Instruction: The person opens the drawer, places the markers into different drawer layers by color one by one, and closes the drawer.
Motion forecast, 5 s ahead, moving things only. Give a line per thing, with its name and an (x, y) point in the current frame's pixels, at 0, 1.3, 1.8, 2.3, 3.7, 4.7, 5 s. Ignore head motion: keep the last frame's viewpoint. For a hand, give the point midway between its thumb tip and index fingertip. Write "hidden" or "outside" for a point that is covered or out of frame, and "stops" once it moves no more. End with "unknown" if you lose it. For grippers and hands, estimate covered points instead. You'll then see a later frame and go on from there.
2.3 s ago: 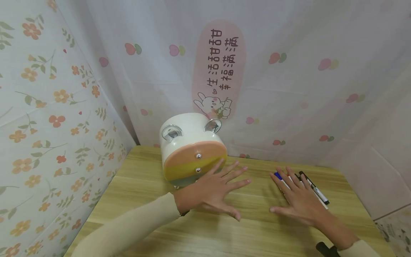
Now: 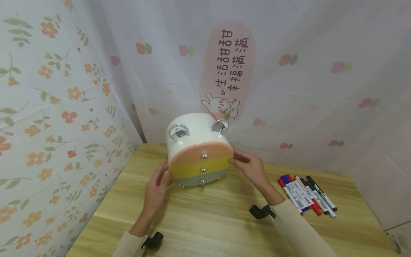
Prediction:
white three-drawer organizer with silver ears: (198, 149) (207, 153) (219, 155) (230, 156) (244, 155) stops
orange drawer with silver knob: (202, 153) (212, 157) (222, 160) (232, 162) (245, 160) stops
left hand: (167, 168) (180, 172) (189, 171) (198, 169) (211, 165) (209, 161) (212, 158)
right hand: (233, 156) (243, 160) (255, 167) (265, 173) (280, 173) stops

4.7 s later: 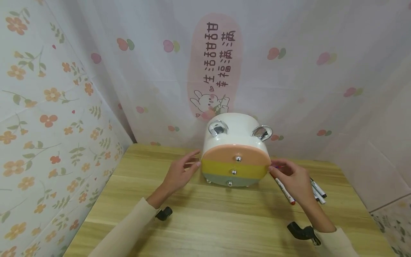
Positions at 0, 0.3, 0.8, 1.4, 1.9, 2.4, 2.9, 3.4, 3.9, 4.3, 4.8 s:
orange drawer with silver knob: (237, 155) (237, 154) (237, 154) (237, 154) (237, 154) (237, 155) (236, 156) (237, 159) (238, 163) (238, 166) (238, 170)
left hand: (202, 158) (204, 155) (210, 153) (211, 152) (211, 152) (211, 153) (207, 155) stops
right hand: (273, 166) (271, 165) (254, 164) (243, 162) (240, 162) (242, 162) (243, 164) (243, 169) (244, 177) (245, 184) (245, 193)

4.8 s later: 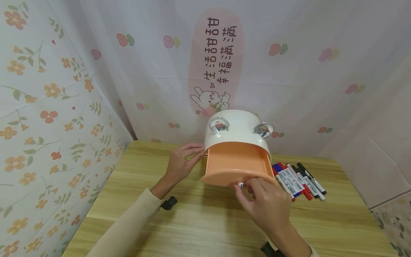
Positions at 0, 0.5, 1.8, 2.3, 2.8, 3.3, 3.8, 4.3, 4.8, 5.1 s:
right hand: (245, 190) (244, 194) (291, 177) (291, 178) (303, 185) (320, 192) (323, 197) (322, 198) (320, 196) (320, 196)

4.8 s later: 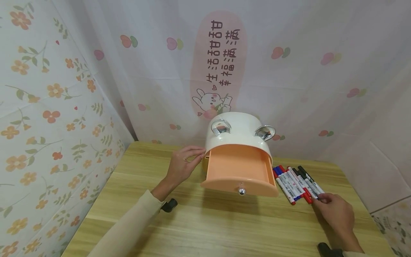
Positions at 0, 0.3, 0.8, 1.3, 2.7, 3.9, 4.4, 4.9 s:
white marker with black cap: (306, 184) (306, 184) (307, 183) (308, 183) (317, 181) (307, 172) (305, 170) (304, 168)
right hand: (321, 199) (320, 199) (322, 196) (322, 193) (332, 187) (325, 179) (323, 177) (323, 176)

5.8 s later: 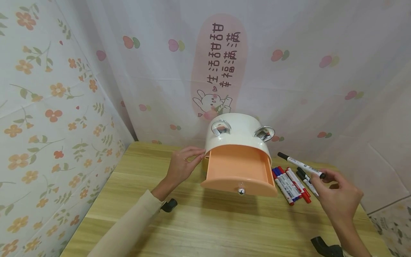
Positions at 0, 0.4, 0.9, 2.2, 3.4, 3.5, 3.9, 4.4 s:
white marker with black cap: (301, 165) (300, 164) (298, 165) (263, 158) (247, 150) (245, 150) (237, 148) (233, 149)
right hand: (321, 173) (321, 171) (321, 173) (280, 162) (259, 152) (257, 151) (249, 149) (246, 152)

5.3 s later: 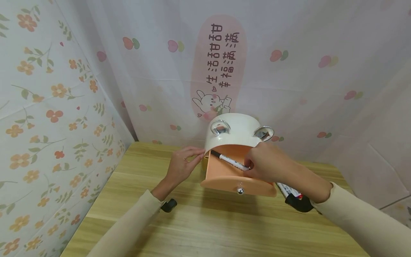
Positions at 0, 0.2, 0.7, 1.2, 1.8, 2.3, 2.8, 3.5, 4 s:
right hand: (248, 173) (247, 174) (245, 177) (243, 176) (256, 166) (275, 159) (291, 162) (310, 171) (319, 180)

